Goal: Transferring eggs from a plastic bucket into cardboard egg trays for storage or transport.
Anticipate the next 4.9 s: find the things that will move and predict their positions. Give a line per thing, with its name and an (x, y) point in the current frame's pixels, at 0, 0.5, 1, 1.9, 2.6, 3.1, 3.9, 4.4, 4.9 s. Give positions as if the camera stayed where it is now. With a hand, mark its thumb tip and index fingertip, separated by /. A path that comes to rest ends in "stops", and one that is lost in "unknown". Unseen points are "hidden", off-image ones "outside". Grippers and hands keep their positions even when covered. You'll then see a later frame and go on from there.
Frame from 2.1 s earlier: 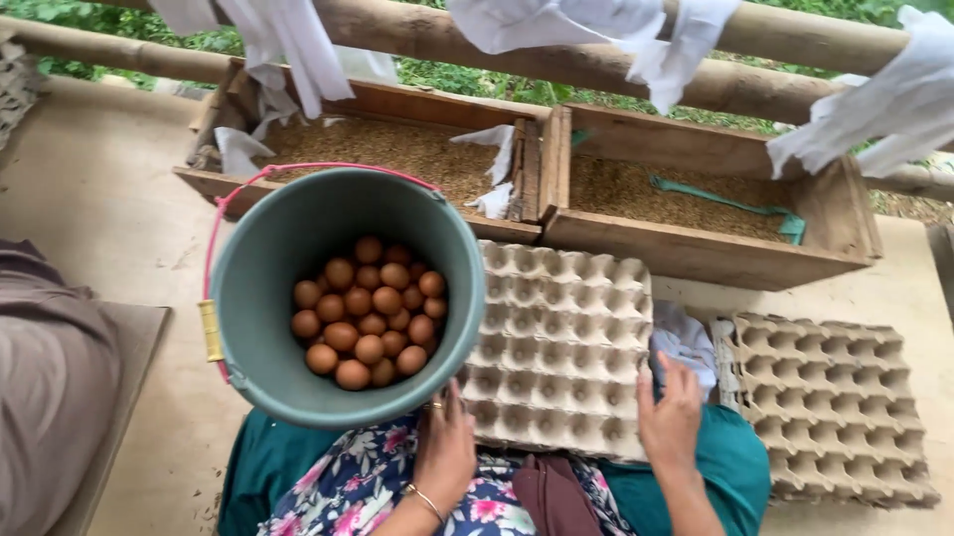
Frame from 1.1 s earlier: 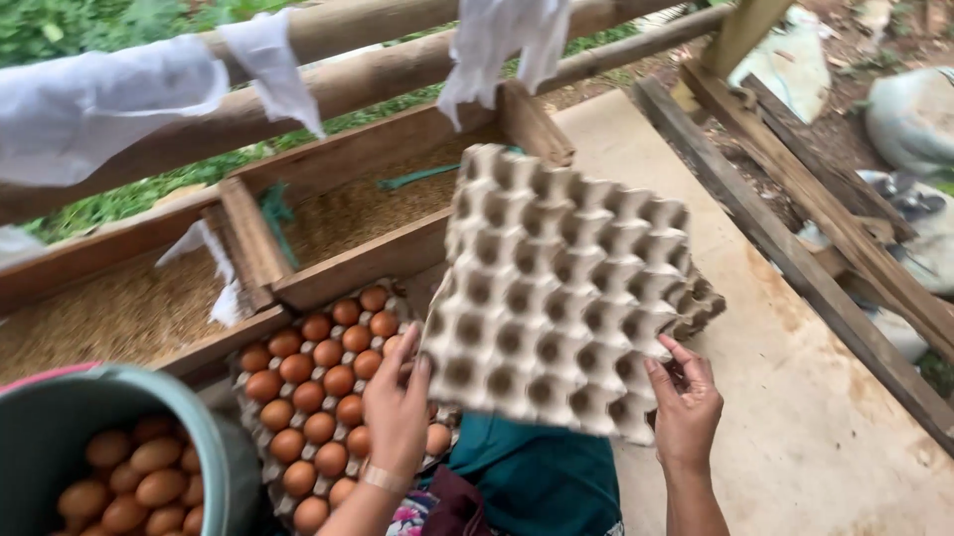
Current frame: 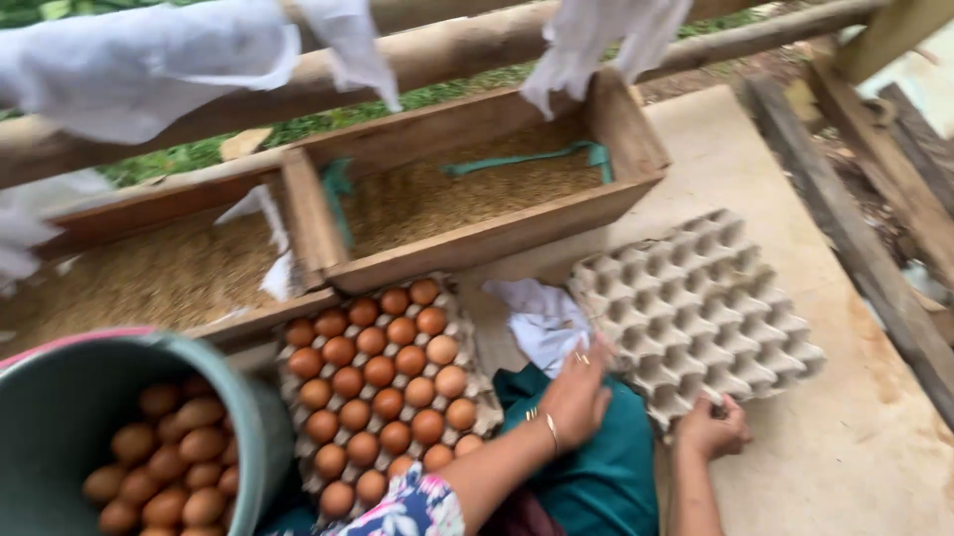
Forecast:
empty cardboard egg tray: (698, 316) (597, 361) stops
brown egg: (337, 499) (338, 499) (338, 500) (322, 516) (139, 470) hidden hidden hidden hidden
brown egg: (371, 487) (371, 487) (367, 490) (373, 484) (198, 433) hidden hidden hidden hidden
left hand: (603, 395)/(604, 343) (321, 534)/(320, 508) (363, 512)/(332, 483) (349, 513)/(310, 484) (203, 484)/(191, 472) (208, 464)/(212, 462) (183, 486)/(191, 469) (213, 448)/(211, 440) outside/(162, 476)
right hand: (705, 397)/(720, 397) (447, 440)/(435, 428) (350, 517)/(338, 504) (358, 524)/(335, 489) (159, 479)/(154, 441) (234, 428)/(247, 418) (221, 433)/(221, 429) (165, 447)/(155, 449) (401, 445)/(400, 436)

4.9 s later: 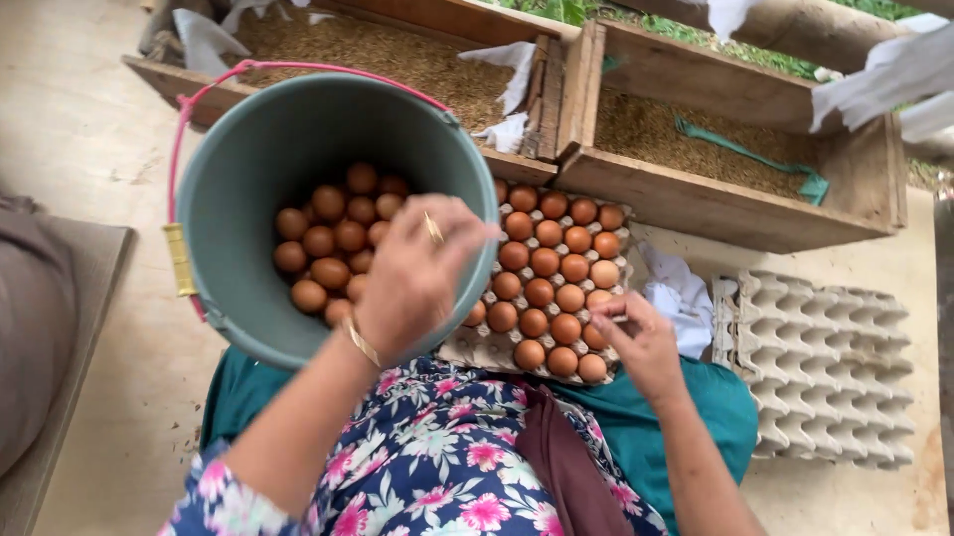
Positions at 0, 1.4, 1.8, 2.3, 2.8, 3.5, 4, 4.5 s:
brown egg: (529, 354) (543, 377) (377, 257) (370, 267) hidden hidden hidden hidden
brown egg: (562, 360) (566, 362) (458, 269) (397, 260) hidden hidden hidden hidden
left hand: (497, 300)/(491, 225) (532, 389)/(523, 364) (372, 284)/(350, 254) (358, 291)/(340, 268) (391, 317)/(385, 299) (400, 288)/(400, 273) (563, 372)/(551, 374) (582, 375)/(578, 371)
right hand: (592, 320)/(592, 313) (559, 382)/(564, 346) (443, 301)/(431, 248) (406, 292)/(397, 293) (408, 266)/(414, 254) (400, 263)/(404, 250) (627, 356)/(624, 349) (601, 357)/(599, 344)

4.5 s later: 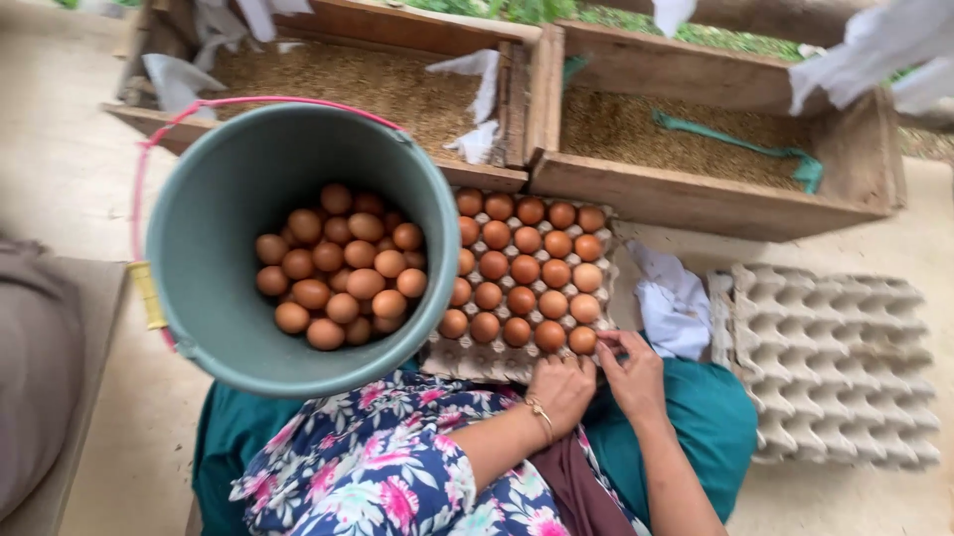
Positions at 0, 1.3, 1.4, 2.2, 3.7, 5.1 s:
brown egg: (583, 339) (594, 345) (557, 319) (373, 215) hidden hidden
left hand: (582, 371)/(578, 366) (344, 317)/(326, 301) (351, 329)/(344, 321) (387, 314)/(389, 317) (391, 212)/(389, 201) (536, 337)/(527, 332)
right hand: (599, 352)/(597, 338) (587, 362)/(597, 326) (560, 348)/(560, 295) (372, 238)/(365, 201) (402, 245)/(407, 239) (546, 359)/(539, 324)

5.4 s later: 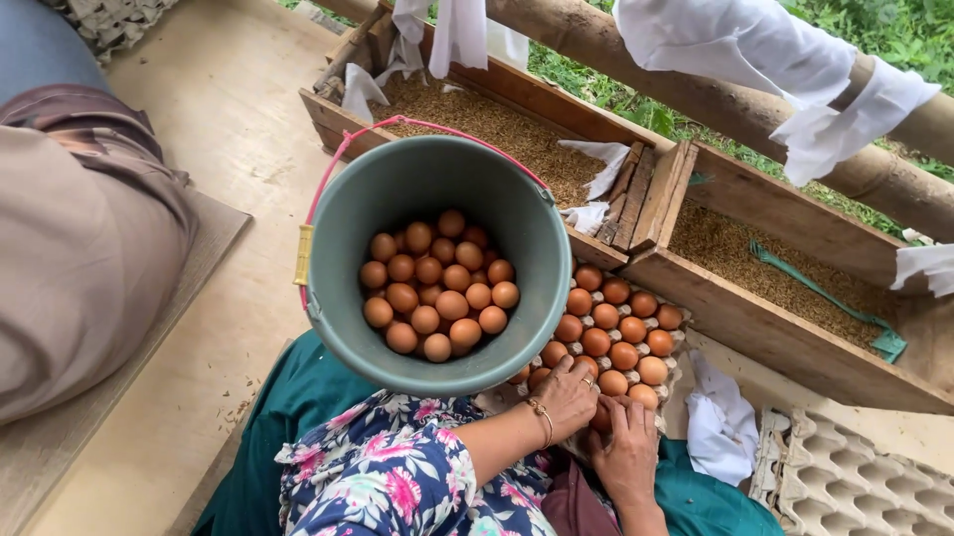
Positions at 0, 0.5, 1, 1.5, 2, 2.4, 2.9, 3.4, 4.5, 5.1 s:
brown egg: hidden (595, 422) (458, 208) (471, 211) hidden hidden hidden hidden hidden hidden
brown egg: (602, 412) (623, 413) (496, 243) hidden hidden hidden hidden hidden hidden hidden
left hand: (590, 400)/(583, 392) (595, 437)/(589, 406) (465, 225)/(446, 204) (474, 226)/(463, 209) (465, 236)/(465, 221) (475, 230)/(474, 215) (464, 228)/(463, 221) (517, 208)/(520, 192) (525, 376)/(533, 353) (536, 394)/(538, 354)
right hand: (595, 436)/(601, 397) (616, 431)/(634, 399) (497, 266)/(501, 228) (499, 241)/(494, 237) (509, 229)/(503, 236) (512, 233)/(507, 246) (508, 231)/(504, 241) (572, 267)/(569, 259) (543, 406)/(550, 368) (545, 407)/(546, 372)

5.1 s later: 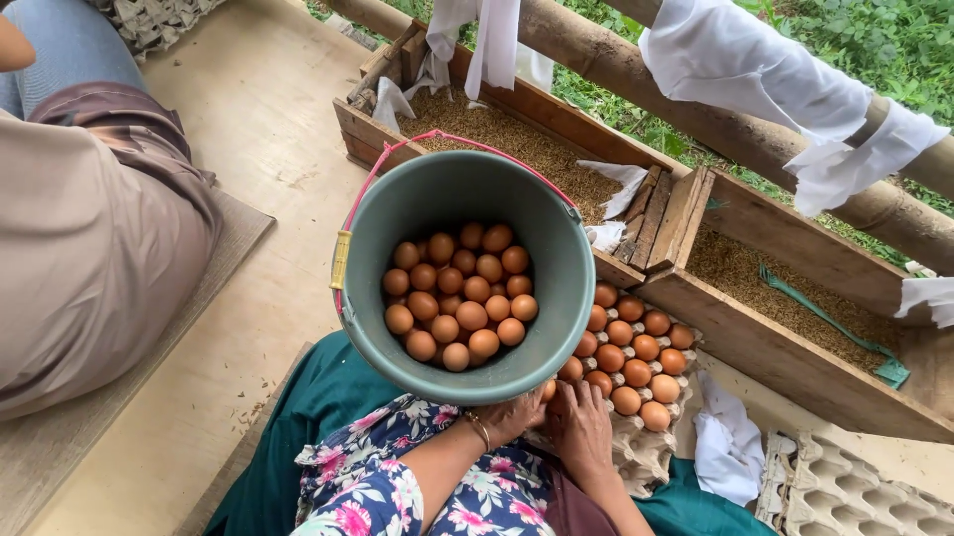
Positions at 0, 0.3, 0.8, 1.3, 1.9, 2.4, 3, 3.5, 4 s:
brown egg: (546, 390) (566, 443) hidden hidden hidden hidden hidden hidden hidden
brown egg: hidden (603, 400) (492, 239) (454, 230) hidden hidden hidden hidden hidden
left hand: (547, 401)/(551, 361) (563, 462)/(573, 421) (440, 246)/(425, 215) (421, 229)/(422, 218) (414, 229)/(417, 226) (412, 219)/(420, 230) (410, 221)/(417, 231) (525, 240)/(526, 239) (565, 356)/(565, 347)
right hand: (556, 416)/(559, 380) (595, 416)/(606, 383) (487, 256)/(491, 223) (453, 250)/(457, 214) (461, 240)/(461, 221) (455, 229)/(456, 231) (449, 250)/(439, 249) (636, 378)/(637, 359) (573, 389)/(574, 365)

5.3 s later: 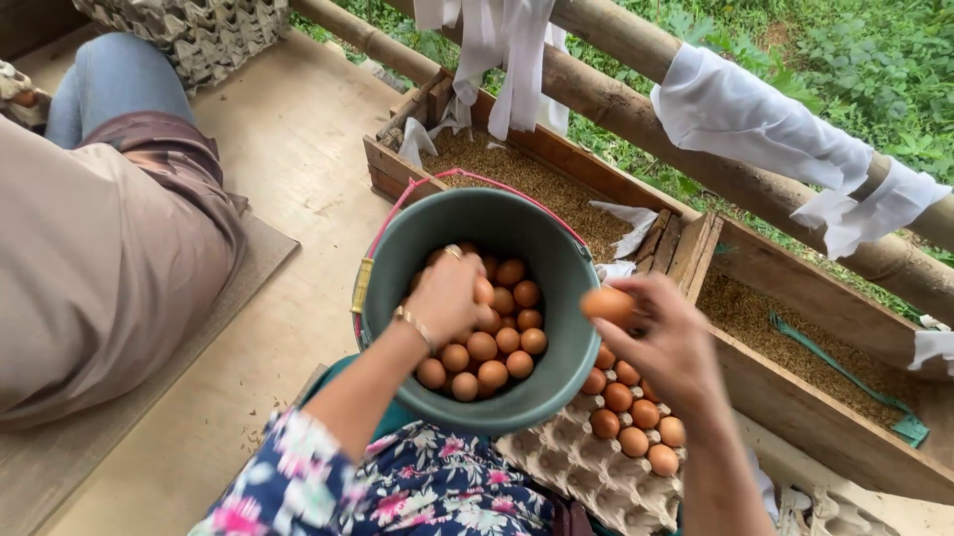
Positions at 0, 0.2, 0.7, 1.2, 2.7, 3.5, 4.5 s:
brown egg: (607, 304) (501, 267) (479, 280) hidden hidden hidden hidden
brown egg: (604, 423) (604, 423) (604, 423) (604, 423) (604, 423) hidden (649, 465)
left hand: (483, 315)/(476, 284) (461, 283)/(451, 275) (454, 287)/(441, 271) (446, 280)/(432, 264) (517, 260)/(503, 245) (625, 420)/(621, 416) (655, 488)/(640, 449)
right hand: (592, 327)/(610, 284) (490, 286)/(501, 255) (471, 290)/(484, 271) (479, 294)/(482, 260) (675, 435)/(679, 425) (625, 450)/(643, 426) (639, 460)/(656, 427)

